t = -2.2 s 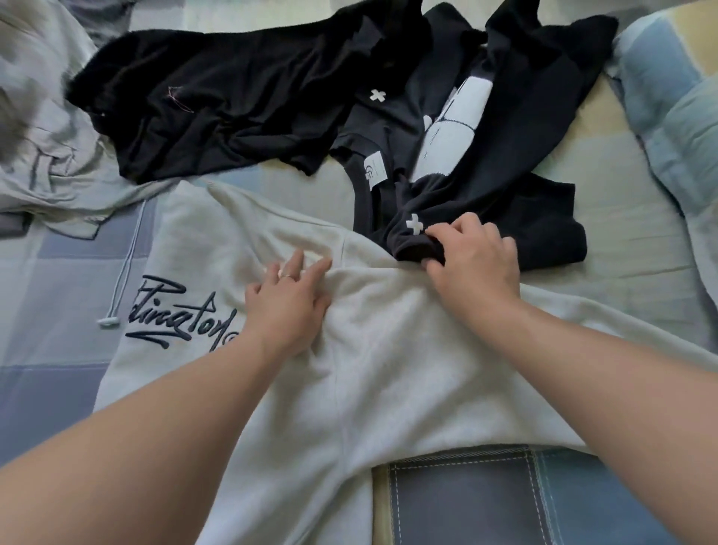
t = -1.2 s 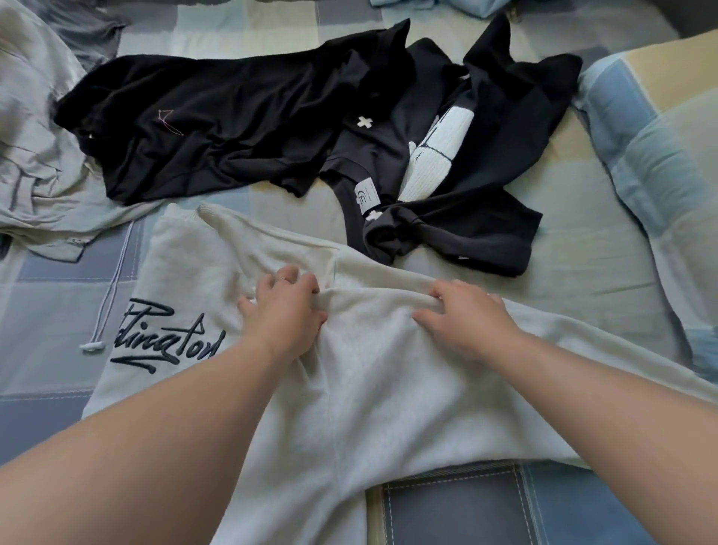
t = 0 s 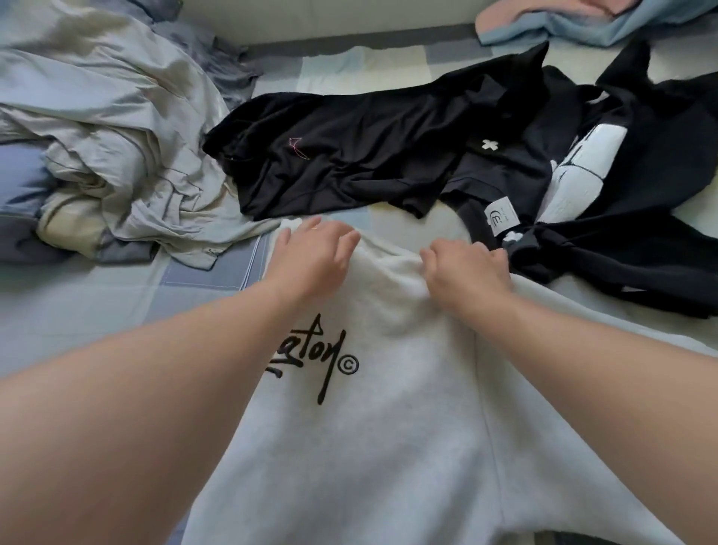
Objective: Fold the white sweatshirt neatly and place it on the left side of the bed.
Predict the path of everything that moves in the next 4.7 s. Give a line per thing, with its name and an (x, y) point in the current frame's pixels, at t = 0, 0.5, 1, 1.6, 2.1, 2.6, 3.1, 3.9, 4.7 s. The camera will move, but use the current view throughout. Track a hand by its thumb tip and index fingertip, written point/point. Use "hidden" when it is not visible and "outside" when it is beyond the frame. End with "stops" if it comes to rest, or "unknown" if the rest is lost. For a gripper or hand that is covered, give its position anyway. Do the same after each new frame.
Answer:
white sweatshirt with black lettering: (404, 416) (414, 390) (417, 398) (422, 446) outside outside outside outside outside
left hand: (347, 235)/(348, 240) (347, 212)/(333, 213) (368, 271)/(359, 236) outside/(389, 457) outside unknown
right hand: (431, 246)/(433, 264) (456, 237)/(464, 241) (409, 287)/(420, 248) (485, 540)/(474, 448) outside outside unknown

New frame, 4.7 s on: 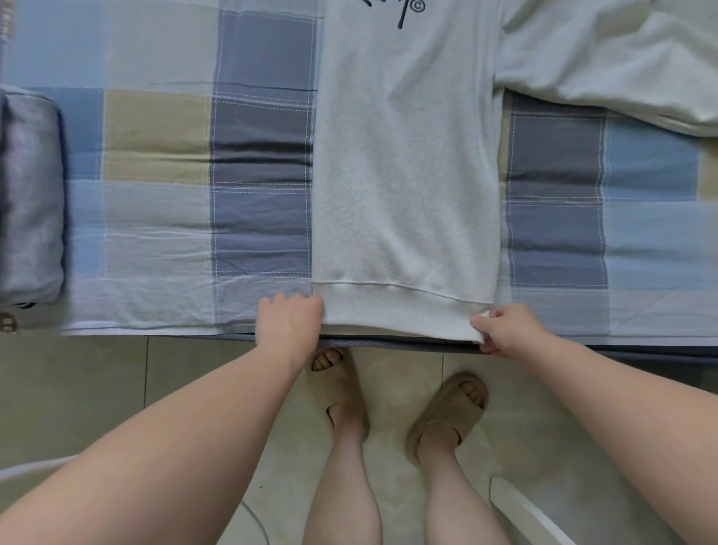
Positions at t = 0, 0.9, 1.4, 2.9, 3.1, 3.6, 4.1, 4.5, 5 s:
white sweatshirt with black lettering: (415, 112) (428, 101) (430, 94) (539, 26) (537, 20) (557, 17) outside outside (395, 37)
left hand: (298, 314)/(310, 309) (492, 191)/(473, 184) (492, 185)/(484, 182) (665, 101)/(671, 101) (682, 119)/(689, 113) (715, 145)/outside outside outside outside
right hand: (472, 321)/(488, 327) (487, 98)/(495, 111) (496, 108)/(503, 117) outside outside outside outside outside outside/(371, 3)

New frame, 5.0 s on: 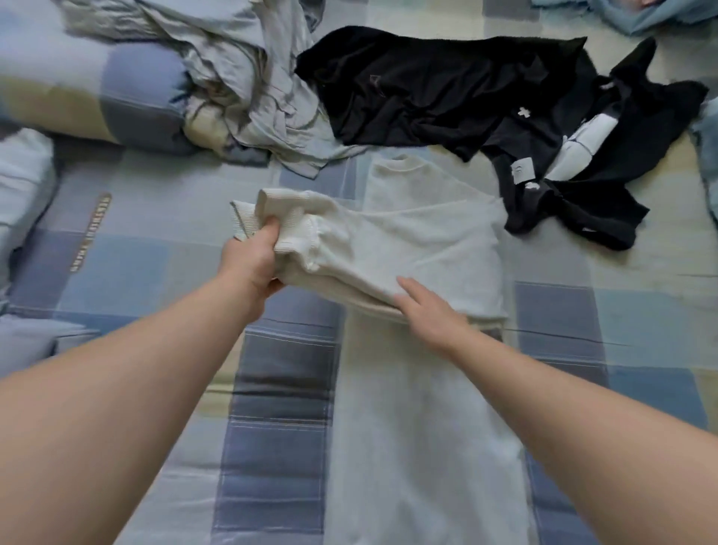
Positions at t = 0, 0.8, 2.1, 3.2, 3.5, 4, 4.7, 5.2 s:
white sweatshirt with black lettering: (421, 326) (409, 323) (410, 312) (417, 363) (429, 397) outside outside (425, 435)
left hand: (276, 213)/(276, 226) (256, 238)/(252, 248) (397, 281)/(388, 246) (374, 520)/(348, 482) outside outside outside (341, 301)/(358, 312)
right hand: (392, 290)/(397, 278) (446, 309)/(459, 284) (409, 291)/(418, 258) (473, 500)/(523, 469) outside outside outside (494, 321)/(496, 322)

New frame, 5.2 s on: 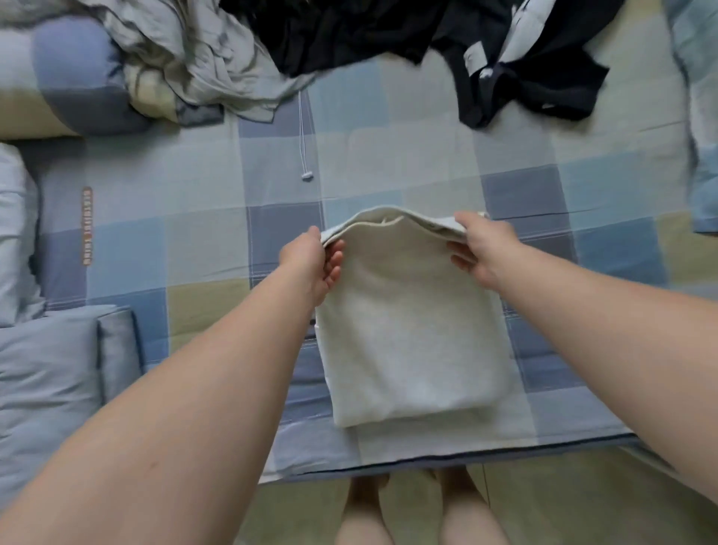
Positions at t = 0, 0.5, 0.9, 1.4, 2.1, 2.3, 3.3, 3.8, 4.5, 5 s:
white sweatshirt with black lettering: (409, 320) (397, 313) (405, 312) (405, 287) (385, 303) (383, 301) (385, 316) (382, 316) (8, 403) (1, 444)
left hand: (315, 229)/(333, 236) (371, 269)/(354, 239) (350, 284)/(308, 284) (348, 273)/(344, 282) (321, 327)/(322, 347) (321, 326)/(318, 346) (364, 311)/(323, 273) (326, 308)/(310, 315) outside outside
right hand: (451, 213)/(457, 215) (409, 274)/(416, 241) (444, 275)/(468, 250) (454, 248)/(459, 249) (449, 304)/(453, 311) (448, 304)/(452, 309) (415, 303)/(445, 255) (421, 298)/(425, 287) outside outside

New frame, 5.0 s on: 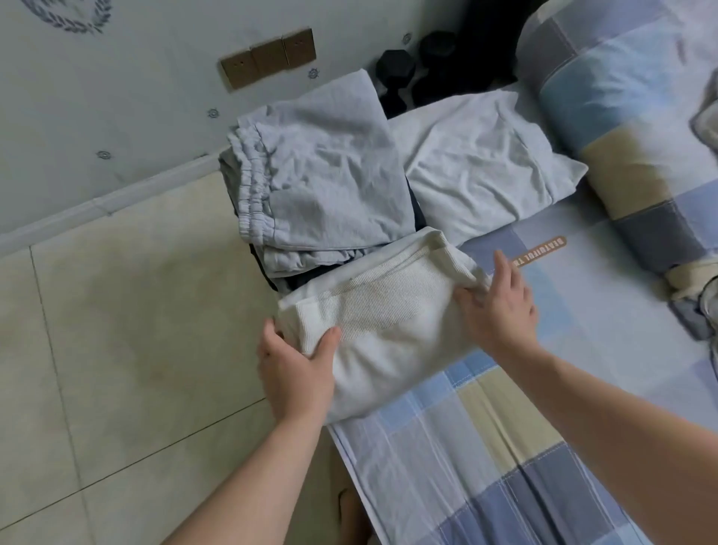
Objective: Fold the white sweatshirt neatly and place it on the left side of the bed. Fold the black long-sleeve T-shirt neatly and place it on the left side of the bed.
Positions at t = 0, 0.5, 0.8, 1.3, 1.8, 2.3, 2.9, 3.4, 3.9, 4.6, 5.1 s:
white sweatshirt with black lettering: (384, 320) (391, 314) (395, 316) (398, 283) stops
left hand: (335, 329)/(285, 325) (370, 347)/(367, 307) (374, 335)/(371, 294) (555, 426)/(530, 345) unknown
right hand: (459, 291)/(490, 260) (404, 318)/(419, 276) (404, 312)/(419, 271) (700, 521)/outside unknown

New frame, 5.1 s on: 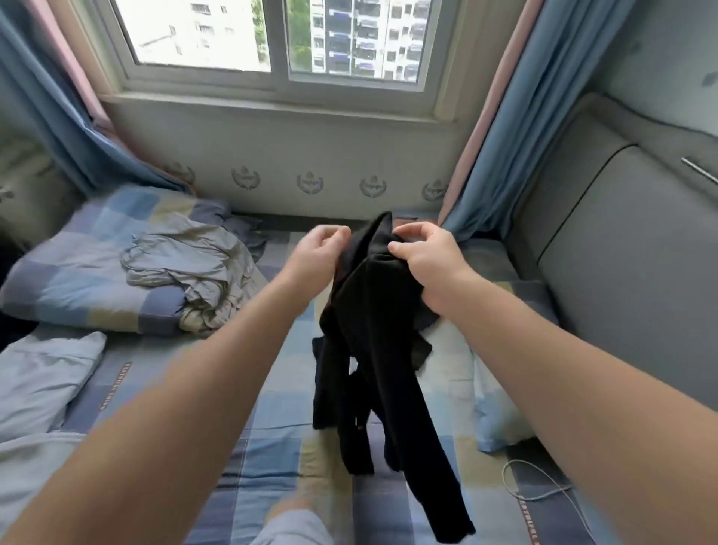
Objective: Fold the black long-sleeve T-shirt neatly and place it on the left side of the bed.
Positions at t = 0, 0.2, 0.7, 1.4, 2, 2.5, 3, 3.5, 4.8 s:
black long-sleeve T-shirt with pink logo: (381, 348) (380, 368) (253, 323) (262, 402) (219, 349) (274, 345) (318, 376) (275, 361) (380, 495)
left hand: (348, 226)/(352, 233) (410, 284)/(406, 253) outside (214, 333)/(218, 300) (159, 146)/(203, 179) (167, 181)/(159, 178) (268, 241)/(293, 251) (209, 201)/(233, 211) (360, 437)/(369, 424)
right hand: (386, 242)/(390, 232) (387, 202)/(386, 191) (235, 348)/(245, 324) (251, 172)/(236, 190) (216, 259)/(251, 268) (263, 206)/(263, 222) (305, 262)/(299, 248) (348, 328)/(334, 334) (366, 368)/(363, 383)

